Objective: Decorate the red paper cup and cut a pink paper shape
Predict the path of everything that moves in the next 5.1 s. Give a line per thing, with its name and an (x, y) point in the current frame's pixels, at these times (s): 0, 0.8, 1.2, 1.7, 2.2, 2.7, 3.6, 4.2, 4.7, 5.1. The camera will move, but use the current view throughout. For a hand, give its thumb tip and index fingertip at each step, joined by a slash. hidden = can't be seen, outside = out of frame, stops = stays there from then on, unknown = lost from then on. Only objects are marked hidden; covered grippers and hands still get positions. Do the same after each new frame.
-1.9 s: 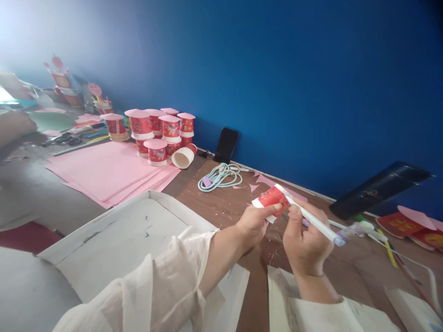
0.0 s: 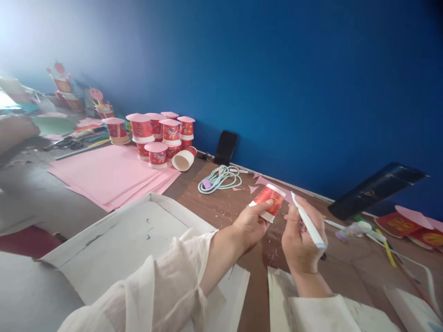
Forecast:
red paper cup: (269, 200) (267, 196) (268, 196) (266, 190) (270, 192) (275, 194) (281, 199) stops
white marker pen: (308, 222) (293, 216) (306, 219) (301, 223) (313, 227) (323, 228) (322, 228) (316, 225) (319, 224) (315, 223)
left hand: (274, 201)/(270, 197) (274, 200)/(273, 197) (271, 216)/(269, 205) (283, 211)/(279, 204) unknown
right hand: (290, 211)/(297, 199) (281, 210)/(296, 196) (298, 211)/(301, 197) (287, 215)/(287, 201) (289, 215)/(289, 204) (295, 218)/(293, 211) (296, 218)/(294, 213) (292, 217)/(289, 211) stops

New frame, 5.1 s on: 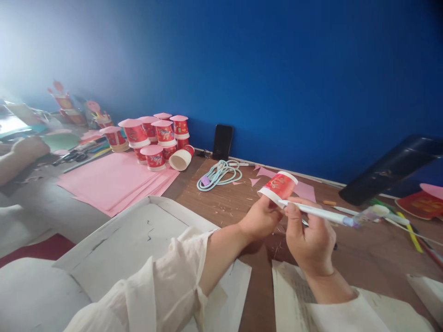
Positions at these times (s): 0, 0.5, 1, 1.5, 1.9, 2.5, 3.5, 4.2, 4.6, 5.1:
white marker pen: (317, 212) (321, 213) (320, 212) (320, 212) (322, 214) (317, 212) (316, 211) (316, 212) (327, 214) (318, 211)
left hand: (290, 211)/(289, 195) (295, 211)/(290, 193) (290, 216)/(289, 193) (291, 214)/(291, 192) (290, 212)/(288, 189) (290, 214)/(288, 188) (278, 216)/(283, 190) (279, 213)/(282, 190) (276, 215)/(278, 191) (276, 213)/(279, 191)

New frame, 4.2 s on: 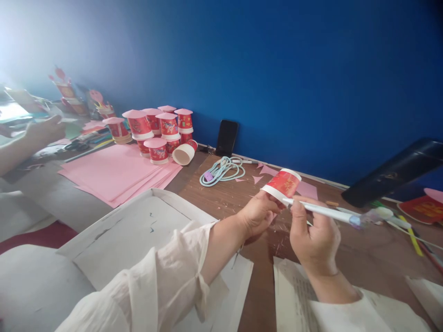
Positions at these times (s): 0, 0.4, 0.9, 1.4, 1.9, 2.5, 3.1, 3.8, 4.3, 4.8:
red paper cup: (282, 185) (281, 185) (282, 185) (281, 184) (281, 184) (283, 185) (311, 191) (305, 191) (286, 179) (286, 179)
white marker pen: (322, 210) (334, 213) (325, 209) (328, 213) (326, 211) (322, 210) (341, 213) (332, 213) (328, 212) (319, 209)
left hand: (284, 211)/(288, 188) (281, 212)/(284, 189) (281, 210)/(285, 188) (279, 206)/(278, 189) (278, 207)/(278, 188) (275, 208)/(280, 189) (308, 209)/(310, 202) (303, 203)/(303, 206) (289, 193)/(290, 197) (290, 193)/(290, 197)
right hand: (297, 203)/(295, 197) (305, 203)/(302, 199) (297, 203)/(295, 197) (302, 205)/(299, 199) (300, 203)/(297, 198) (309, 194)/(310, 192) (327, 191)/(313, 188) (321, 193)/(317, 190) (305, 205)/(300, 196) (297, 203)/(293, 194)

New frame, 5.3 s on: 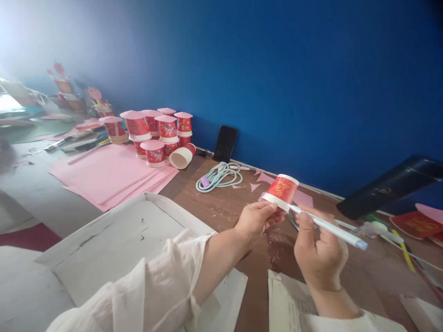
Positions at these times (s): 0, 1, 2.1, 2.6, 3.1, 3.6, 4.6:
red paper cup: (281, 191) (281, 193) (283, 195) (281, 193) (286, 192) (298, 197) (285, 192)
white marker pen: (327, 226) (318, 222) (322, 222) (318, 223) (328, 228) (319, 223) (304, 228)
left hand: (283, 201)/(283, 205) (282, 202)/(282, 207) (284, 204)/(283, 208) (281, 203)/(282, 207) (276, 202)/(279, 203) (287, 211)/(293, 212) (286, 207)/(286, 210)
right hand: (301, 215)/(296, 207) (296, 214)/(290, 207) (298, 213)/(293, 208) (295, 215)/(291, 208) (314, 206)/(309, 204) (305, 202)/(299, 207) (287, 215)/(287, 207)

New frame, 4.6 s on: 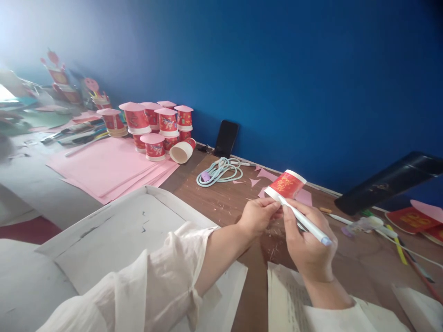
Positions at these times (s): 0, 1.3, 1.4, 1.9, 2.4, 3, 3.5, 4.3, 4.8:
red paper cup: (286, 186) (284, 187) (283, 187) (282, 187) (281, 187) (281, 186) (281, 187) (282, 186) (298, 194)
white marker pen: (305, 220) (310, 219) (313, 218) (313, 218) (314, 217) (314, 218) (313, 218) (308, 217) (326, 222)
right hand: (287, 209)/(288, 201) (291, 208)/(290, 203) (292, 208)/(291, 203) (291, 207)/(290, 204) (291, 207)/(290, 202) (291, 207)/(290, 202) (291, 207)/(289, 203) (290, 208)/(288, 204) (316, 199)/(307, 197)

